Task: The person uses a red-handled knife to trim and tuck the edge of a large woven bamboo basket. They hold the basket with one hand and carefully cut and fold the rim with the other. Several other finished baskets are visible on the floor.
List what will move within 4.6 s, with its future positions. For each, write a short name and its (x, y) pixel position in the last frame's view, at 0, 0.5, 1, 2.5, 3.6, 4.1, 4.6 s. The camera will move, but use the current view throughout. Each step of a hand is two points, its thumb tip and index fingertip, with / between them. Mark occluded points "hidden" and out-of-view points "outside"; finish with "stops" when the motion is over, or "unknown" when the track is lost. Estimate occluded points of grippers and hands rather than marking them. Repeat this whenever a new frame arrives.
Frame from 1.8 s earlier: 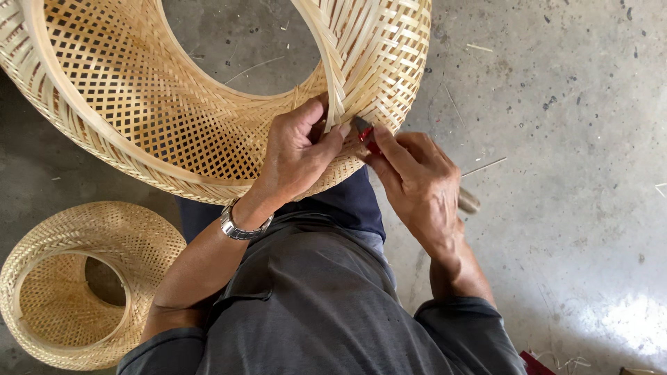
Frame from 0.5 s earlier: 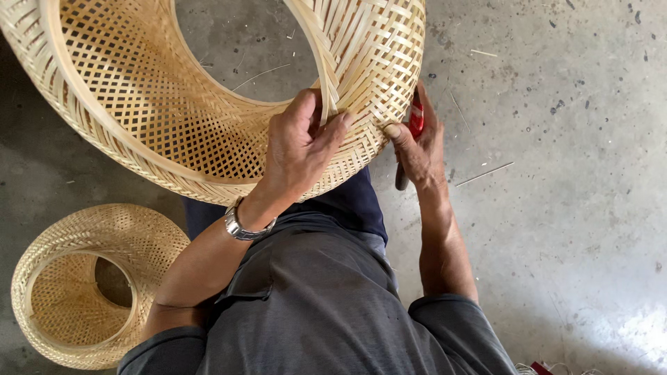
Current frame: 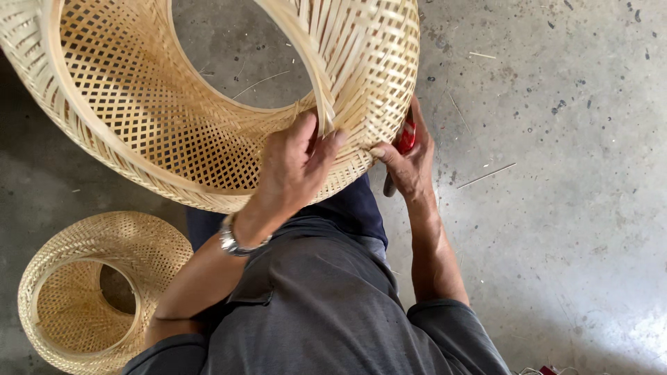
knife with red-wrapped grip: (403, 144) (395, 158) (392, 165) (387, 153) (396, 167) (388, 157) (389, 159)
left hand: (336, 131)/(326, 132) (302, 56)/(321, 29) (324, 105)/(324, 56) (332, 117)/(337, 94) (338, 117)/(342, 91) (336, 116)/(340, 89) (333, 119)/(339, 88)
right hand: (370, 148)/(407, 88) (356, 156)/(393, 102) (346, 163)/(381, 107) (357, 146)/(378, 115) (357, 148)/(378, 119) (354, 144)/(371, 111) (349, 149)/(365, 113)

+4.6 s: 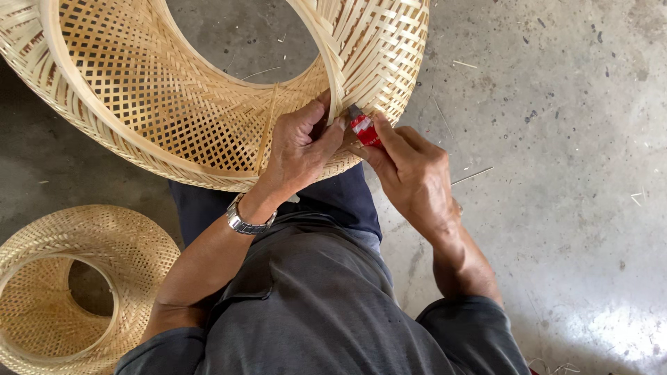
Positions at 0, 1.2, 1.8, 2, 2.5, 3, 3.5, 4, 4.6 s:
knife with red-wrapped grip: (398, 161) (398, 159) (388, 165) (398, 168) (408, 171) (389, 161) (395, 162) (394, 163) (405, 151)
left hand: (340, 121)/(347, 90) (335, 120)/(344, 89) (332, 123)/(344, 87) (335, 121)/(346, 84) (338, 122)/(347, 86) (337, 118)/(346, 89) (337, 118)/(345, 91) (335, 117)/(344, 88) (338, 120)/(346, 104)
right hand: (358, 151)/(375, 115) (358, 148)/(370, 113) (356, 154)/(367, 117) (360, 159)/(368, 124) (377, 157)/(372, 119) (357, 154)/(367, 117) (362, 155)/(369, 121) (362, 154)/(368, 118) (376, 135)/(390, 102)

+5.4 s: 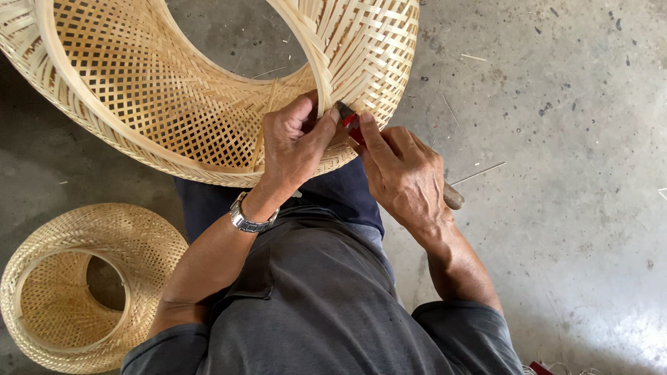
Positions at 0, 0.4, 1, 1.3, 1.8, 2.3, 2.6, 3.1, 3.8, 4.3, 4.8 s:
large woven bamboo basket: (208, 89) (208, 87) (209, 88) (209, 89) (208, 90) (208, 90) (209, 89) (207, 89) (208, 90) (220, 93) (230, 94)
knife with red-wrapped grip: (396, 154) (398, 157) (406, 150) (405, 151) (396, 153) (395, 153) (395, 150) (399, 156) (393, 155) (408, 166) (403, 171)
left hand: (333, 110)/(337, 103) (332, 110)/(336, 102) (335, 117)/(334, 79) (335, 118)/(333, 78) (331, 117)/(329, 75) (334, 115)/(329, 70) (329, 119)/(330, 74) (336, 116)/(335, 74) (337, 117)/(339, 85) (334, 113)/(334, 113) (336, 119)/(333, 123)
right hand: (361, 148)/(363, 113) (359, 149)/(363, 113) (366, 135)/(380, 99) (363, 137)/(376, 100) (357, 143)/(366, 104) (352, 146)/(363, 107) (355, 144)/(359, 106) (360, 150)/(368, 113) (356, 152)/(366, 113) (381, 155)/(397, 121) (371, 167)/(392, 126)

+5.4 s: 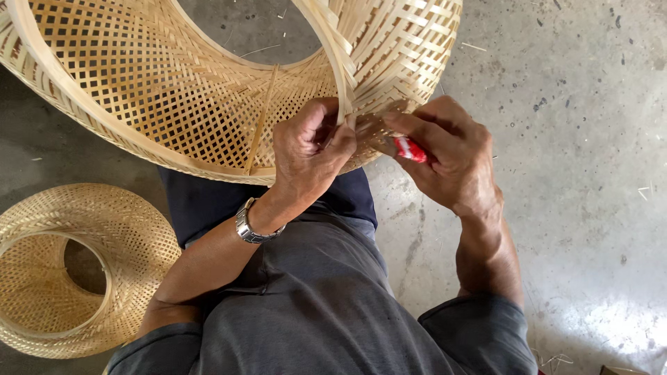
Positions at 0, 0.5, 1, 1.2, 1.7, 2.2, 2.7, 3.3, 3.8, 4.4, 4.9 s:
large woven bamboo basket: (229, 85) (227, 87) (228, 85) (229, 87) (232, 86) (231, 87) (233, 88) (231, 85) (231, 83) (228, 72) (231, 70)
knife with red-wrapped grip: (427, 156) (413, 149) (410, 148) (410, 151) (408, 152) (404, 154) (423, 169) (425, 138) (429, 141) (416, 154) (405, 158)
left hand: (353, 119)/(347, 113) (356, 124)/(342, 114) (353, 130)/(344, 117) (354, 127)/(342, 121) (360, 134)/(341, 123) (358, 134)/(345, 112) (346, 135)/(346, 113) (291, 98)/(344, 77) (349, 58)/(363, 25) (361, 103)/(345, 29) (358, 111)/(343, 52)
right hand: (380, 146)/(391, 118) (368, 152)/(360, 108) (356, 152)/(358, 116) (364, 147)/(363, 118) (367, 152)/(360, 112) (350, 162)/(355, 123) (389, 141)/(400, 125) (403, 125)/(438, 80) (402, 125)/(437, 81) (380, 144)/(412, 103) (352, 156)/(381, 98)

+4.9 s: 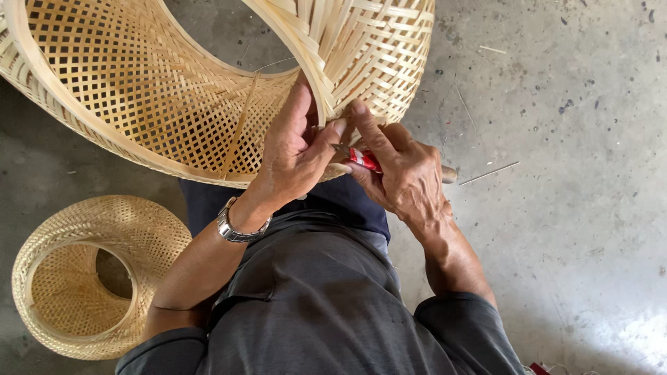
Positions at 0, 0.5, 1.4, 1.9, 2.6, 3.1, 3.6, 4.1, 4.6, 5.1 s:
large woven bamboo basket: (216, 87) (218, 90) (215, 92) (215, 91) (212, 93) (209, 94) (205, 92) stops
knife with red-wrapped grip: (392, 165) (420, 163) (418, 164) (401, 160) (435, 170) (453, 188) (451, 176) (426, 175) (404, 149) (403, 143)
left hand: (343, 120)/(323, 64) (340, 120)/(334, 101) (336, 120)/(335, 108) (334, 121)/(332, 111) (336, 118)/(330, 110) (338, 116)/(329, 112) (337, 119)/(329, 110) (335, 119)/(332, 112) (333, 121)/(329, 108) (340, 132)/(332, 112)
right hand: (340, 164)/(364, 107) (403, 145)/(415, 111) (362, 148)/(386, 114) (361, 154)/(375, 118) (362, 155)/(379, 123) (378, 138)/(375, 114) (370, 157)/(388, 126) (368, 172)/(385, 121) (363, 152)/(342, 112) (345, 154)/(341, 114)

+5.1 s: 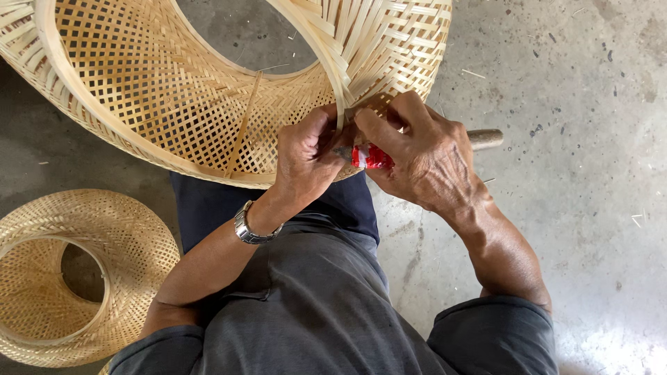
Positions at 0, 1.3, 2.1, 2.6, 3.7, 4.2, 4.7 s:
knife with red-wrapped grip: (417, 149) (430, 161) (424, 160) (438, 166) (450, 171) (448, 173) (441, 176)
left hand: (355, 136)/(349, 116) (330, 115)/(341, 84) (348, 116)/(345, 104) (355, 120)/(345, 95) (353, 118)/(339, 105) (354, 122)/(342, 110) (351, 120)/(346, 111)
right hand: (359, 157)/(361, 118) (402, 149)/(419, 123) (376, 150)/(402, 121) (371, 148)/(400, 117) (370, 152)/(402, 120) (370, 158)/(400, 119) (365, 156)/(398, 115)

